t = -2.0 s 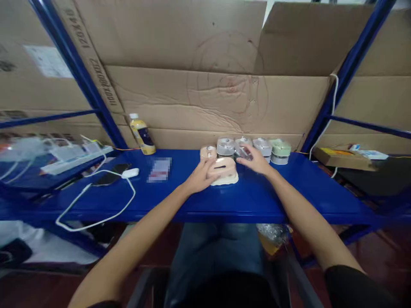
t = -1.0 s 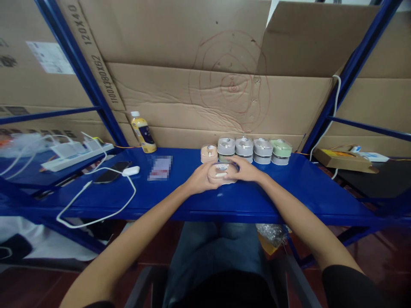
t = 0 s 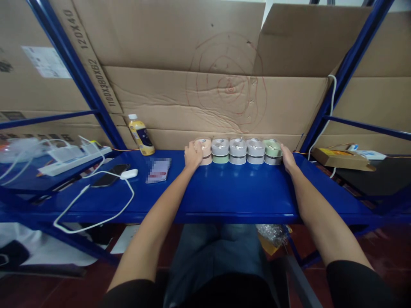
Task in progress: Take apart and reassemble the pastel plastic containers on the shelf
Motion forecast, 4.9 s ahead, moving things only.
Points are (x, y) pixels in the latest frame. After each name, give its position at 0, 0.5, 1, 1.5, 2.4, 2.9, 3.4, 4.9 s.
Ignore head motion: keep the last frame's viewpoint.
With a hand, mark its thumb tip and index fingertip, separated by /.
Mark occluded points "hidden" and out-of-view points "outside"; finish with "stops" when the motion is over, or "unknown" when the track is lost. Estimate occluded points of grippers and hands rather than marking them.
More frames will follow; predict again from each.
peach soap box body: (203, 147) (186, 147) stops
peach soap box: (205, 160) (187, 159) stops
gray soap box body: (220, 147) (203, 147) stops
green soap box: (220, 159) (203, 159) stops
gray soap box body: (238, 147) (221, 147) stops
gray soap box body: (238, 160) (221, 160) stops
gray soap box body: (256, 148) (239, 147) stops
gray soap box body: (255, 160) (239, 160) stops
green soap box body: (268, 147) (257, 147) (264, 138) (223, 175) (222, 167) (200, 167) (224, 174) (226, 177)
gray soap box: (266, 160) (256, 160) (256, 156) stops
clear plastic lid: hidden hidden hidden (223, 172) (247, 153) (247, 170) (247, 156) (227, 173)
left hand: (199, 143)/(197, 143) (179, 145)/(175, 142) (190, 144)/(179, 136) (220, 186)/(219, 161) (221, 177)/(222, 172) (201, 172)/(198, 170) (225, 182)/(225, 175) (230, 193)/(222, 160)

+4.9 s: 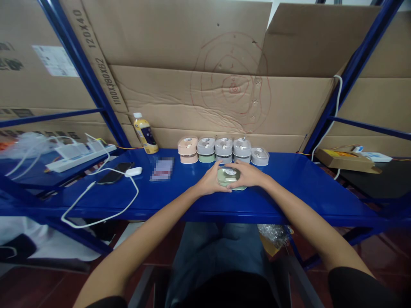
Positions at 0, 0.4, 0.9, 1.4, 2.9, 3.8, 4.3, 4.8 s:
gray soap box body: (242, 146) (242, 146) (242, 146) (242, 146) (241, 147) (228, 175) (228, 176) (224, 162)
green soap box body: (229, 176) (228, 177) (229, 177) (232, 177) (276, 156) stops
clear plastic lid: hidden hidden hidden hidden hidden (228, 172) (229, 172) (249, 152)
cream soap box base: hidden hidden hidden hidden hidden hidden (232, 187) (228, 179)
left hand: (232, 193)/(225, 160) (231, 193)/(225, 159) (231, 192)/(226, 161) (227, 187)/(222, 164) (224, 181)/(223, 177) (225, 183)/(222, 161) (229, 190)/(225, 163) (219, 169)/(221, 165)
right hand: (228, 190)/(223, 165) (228, 191)/(223, 165) (228, 190)/(224, 165) (237, 191)/(229, 165) (239, 150)/(250, 142) (239, 182)/(229, 164) (227, 181)/(224, 162) (245, 154)/(247, 148)

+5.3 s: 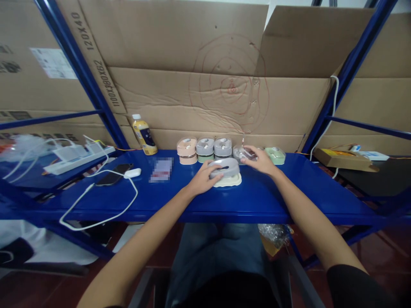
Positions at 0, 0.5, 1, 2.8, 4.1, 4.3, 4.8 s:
gray soap box body: (224, 169) (227, 175) (226, 176) (288, 155) stops
gray soap box body: (240, 156) (240, 156) (240, 156) (240, 156) (227, 179) (228, 180) (216, 154)
clear plastic lid: (246, 153) (229, 172) (227, 174) hidden hidden hidden hidden
clear plastic lid: hidden hidden hidden hidden (228, 176) (235, 166) (251, 155)
left hand: (222, 175)/(222, 168) (230, 189)/(222, 158) (230, 191)/(223, 161) (227, 185)/(225, 169) (228, 193)/(226, 164) (227, 192)/(225, 164) (210, 161)/(211, 155)
right hand: (241, 161)/(241, 148) (227, 185)/(220, 164) (227, 189)/(220, 166) (289, 151)/(297, 152) (232, 191)/(222, 167) (235, 180)/(230, 159) (245, 161)/(245, 152)

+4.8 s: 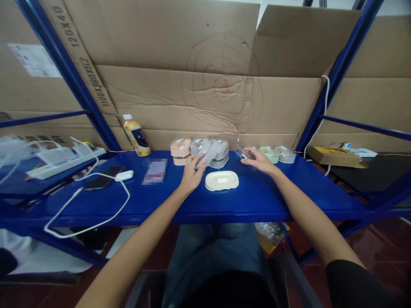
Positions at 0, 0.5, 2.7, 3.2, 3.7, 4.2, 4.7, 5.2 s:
gray soap box body: (222, 148) (222, 148) (222, 148) (222, 148) (215, 145) (228, 158) (225, 177) (225, 177)
gray soap box body: (209, 154) (224, 178) (277, 147) (271, 147) stops
clear plastic lid: (246, 155) (232, 171) hidden hidden hidden hidden hidden hidden
clear plastic lid: hidden hidden hidden hidden hidden hidden (227, 173) (241, 152)
left hand: (205, 162)/(206, 156) (225, 190)/(220, 162) (230, 170)/(228, 165) (228, 169)/(227, 167) (208, 166)/(209, 163) (207, 165)/(209, 160) (215, 175)/(215, 159) (223, 186)/(225, 172)
right hand: (240, 161)/(240, 151) (235, 184)/(225, 162) (273, 145)/(286, 140) (251, 140)/(260, 135) (213, 148)/(224, 141) (236, 160)/(235, 153) (234, 187)/(225, 163) (241, 156)/(241, 149)

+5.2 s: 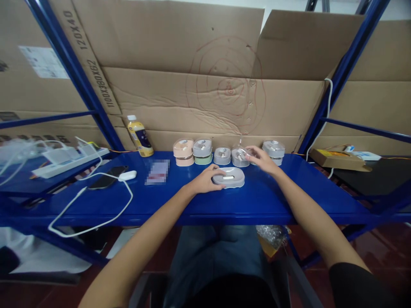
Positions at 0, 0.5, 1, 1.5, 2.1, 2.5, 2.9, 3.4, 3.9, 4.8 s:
gray soap box body: (229, 178) (217, 154) (229, 177) (229, 175) (230, 173) (229, 174) (231, 165) (255, 146) stops
gray soap box body: (222, 156) (222, 156) (222, 156) (222, 156) (222, 156) (222, 156) (222, 156) (222, 155) (219, 166) (225, 175)
clear plastic lid: (244, 154) (249, 150) (242, 161) (230, 171) (230, 170) (230, 171) (232, 163) hidden hidden hidden
left hand: (225, 188)/(228, 173) (212, 162)/(213, 159) (226, 187)/(227, 171) (228, 186)/(223, 164) (227, 184)/(224, 165) (228, 184)/(224, 165) (223, 173)/(217, 157) (227, 170)/(228, 156) (229, 176)/(222, 165) (222, 183)/(224, 175)
right hand: (244, 158)/(243, 150) (247, 153)/(247, 148) (241, 173)/(236, 158) (233, 184)/(224, 165) (233, 182)/(225, 163) (234, 183)/(226, 163) (234, 175)/(232, 154) (246, 147)/(257, 140) (239, 148)/(248, 143) (240, 160)/(241, 151)

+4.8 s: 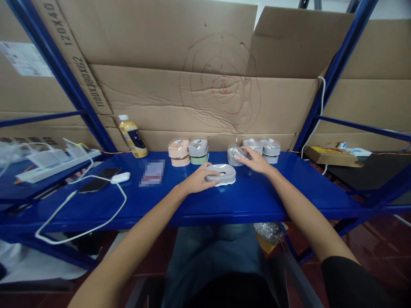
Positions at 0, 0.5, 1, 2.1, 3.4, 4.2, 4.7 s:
gray soap box body: (198, 147) (198, 147) (198, 147) (198, 147) (223, 179) (206, 150) (220, 176)
gray soap box body: (221, 175) (215, 161) (221, 175) (219, 155) stops
clear plastic lid: (240, 154) (244, 149) (221, 171) hidden hidden hidden hidden
clear plastic lid: hidden hidden hidden hidden (222, 174) (243, 148) (230, 164)
left hand: (219, 182)/(221, 175) (212, 170)/(213, 164) (222, 185)/(215, 161) (221, 156)/(216, 149) (220, 191)/(224, 166) (202, 161)/(203, 157) (221, 185)/(219, 167)
right hand: (236, 159)/(237, 150) (239, 154)/(239, 144) (224, 184)/(215, 163) (235, 157)/(235, 154) (224, 189)/(218, 164) (240, 152)/(241, 146) (229, 176)/(224, 158)

